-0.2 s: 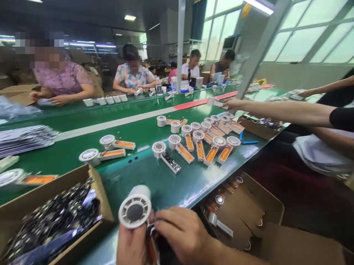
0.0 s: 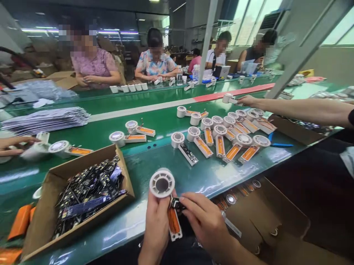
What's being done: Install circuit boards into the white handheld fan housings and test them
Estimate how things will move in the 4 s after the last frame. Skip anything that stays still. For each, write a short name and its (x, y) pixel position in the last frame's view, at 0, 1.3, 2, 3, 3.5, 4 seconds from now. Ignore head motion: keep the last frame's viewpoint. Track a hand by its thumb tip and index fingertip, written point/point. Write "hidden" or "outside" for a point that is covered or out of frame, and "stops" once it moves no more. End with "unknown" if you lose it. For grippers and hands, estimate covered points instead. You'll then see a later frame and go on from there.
white handheld fan housing: (166, 199) (153, 188) (160, 183) (166, 120) (177, 118) (187, 117)
black circuit board: (178, 205) (165, 203) (166, 200) (173, 130) (183, 125) (191, 120)
white handheld fan housing: (126, 138) (126, 138) (126, 138) (126, 138) (126, 138) (130, 130)
left hand: (169, 191)/(165, 183) (157, 188)/(155, 183) (159, 186)/(166, 182) (163, 203)/(165, 188) unknown
right hand: (188, 208)/(176, 201) (167, 233)/(162, 198) (169, 219)/(166, 190) (176, 141)/(174, 131) unknown

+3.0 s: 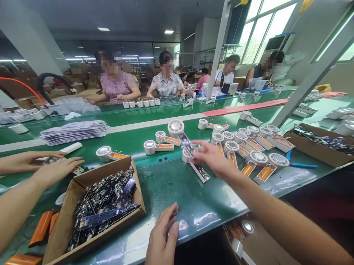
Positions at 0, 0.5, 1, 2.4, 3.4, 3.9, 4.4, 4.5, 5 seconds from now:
white handheld fan housing: (180, 135) (191, 135) (200, 135) stops
black circuit board: (187, 144) (196, 141) (203, 138) stops
white handheld fan housing: (157, 147) (157, 147) (156, 145) (176, 211) (175, 208) (174, 214) (173, 215) (172, 215) (171, 218)

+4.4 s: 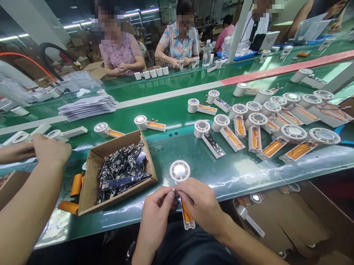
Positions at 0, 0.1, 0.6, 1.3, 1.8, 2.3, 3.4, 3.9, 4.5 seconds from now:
black circuit board: hidden hidden hidden (139, 159) (166, 206) (172, 209) (169, 203) (168, 203) (173, 204)
left hand: (177, 191)/(180, 196) (175, 190)/(178, 196) (137, 178)/(144, 178) (134, 155)/(139, 155) (167, 199)/(167, 186) (174, 199)/(173, 189) (178, 199)/(180, 199) (178, 196)/(183, 196) (177, 195)/(178, 190)
right hand: (181, 190)/(174, 197) (181, 191)/(171, 195) (177, 193)/(170, 196) (179, 190)/(171, 189) (180, 191)/(172, 190) (182, 191)/(170, 188) (184, 195)/(170, 180) (185, 195)/(170, 174) (185, 191)/(176, 176)

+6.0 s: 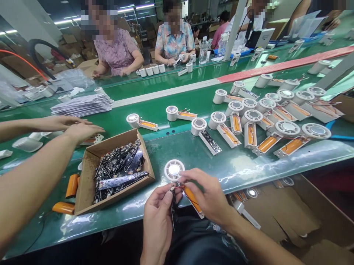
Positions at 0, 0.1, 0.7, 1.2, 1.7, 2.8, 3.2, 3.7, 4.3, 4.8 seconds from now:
black circuit board: (173, 206) (172, 206) (176, 201) (169, 200) (170, 210) (172, 206) (174, 210) (172, 209) (171, 203) (197, 215)
left hand: (173, 190)/(173, 187) (172, 189)/(172, 187) (174, 193)/(174, 190) (171, 194)/(175, 192) (170, 193)/(170, 185) (173, 196)/(171, 192) (173, 195)/(173, 190) (174, 195)/(173, 191) (173, 198)/(170, 192) (180, 199)/(163, 171)
right hand: (189, 181)/(178, 179) (196, 181)/(185, 185) (183, 186)/(174, 181) (179, 190)/(170, 176) (180, 187)/(178, 166) (181, 191)/(172, 174) (183, 190)/(173, 178) (183, 190)/(170, 179) (183, 194)/(171, 190) (190, 190)/(187, 188)

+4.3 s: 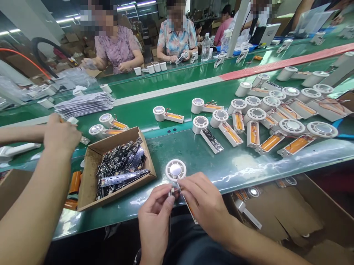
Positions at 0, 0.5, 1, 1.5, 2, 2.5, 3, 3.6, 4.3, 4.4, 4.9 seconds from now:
white handheld fan housing: (180, 182) (179, 182) (177, 182) (176, 183) (175, 183) (179, 187) (176, 184) (175, 187) (176, 195) (173, 196) (177, 192)
black circuit board: (172, 200) (198, 213) (209, 212) (205, 221) (193, 199) (198, 188) (197, 203) (201, 205) (181, 201) (180, 202) (187, 196)
left hand: (174, 196)/(171, 190) (181, 197)/(164, 169) (185, 196)/(164, 165) (181, 194)/(157, 163) (172, 191)/(155, 164) (184, 182)/(170, 160) (178, 181)/(169, 159) (176, 184)/(167, 168) (173, 189)/(171, 176) (173, 188)/(172, 180) (179, 184)/(178, 178)
right hand: (184, 191)/(172, 188) (191, 188)/(188, 186) (199, 189)/(196, 189) (194, 196)/(190, 198) (196, 200)/(190, 195) (196, 195)/(191, 188) (193, 207)/(192, 207) (187, 195)/(187, 183) (190, 211)/(173, 204) (190, 209)/(175, 204) (198, 197)/(187, 193)

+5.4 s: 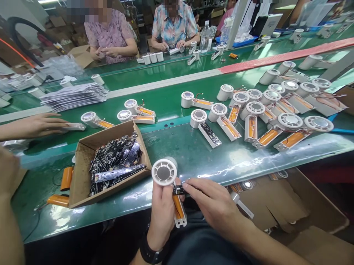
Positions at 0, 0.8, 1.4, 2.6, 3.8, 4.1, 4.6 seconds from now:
white handheld fan housing: (170, 188) (168, 174) (175, 177) (188, 134) (172, 155) stops
black circuit board: (180, 190) (175, 184) (183, 194) (192, 143) (176, 171) stops
white fan with circuit board: (205, 127) (205, 127) (205, 127) (205, 127) (204, 154) (202, 156) (201, 156)
left hand: (173, 178)/(173, 176) (175, 178)/(151, 164) (178, 176)/(162, 160) (186, 173)/(183, 159) (180, 165)/(179, 160) (179, 165)/(178, 159) (178, 158)/(179, 162)
right hand: (197, 194)/(180, 187) (186, 198)/(172, 180) (182, 213)/(184, 182) (193, 153)/(191, 139) (205, 159)/(199, 162) (201, 160)/(197, 159) (201, 157)/(196, 160)

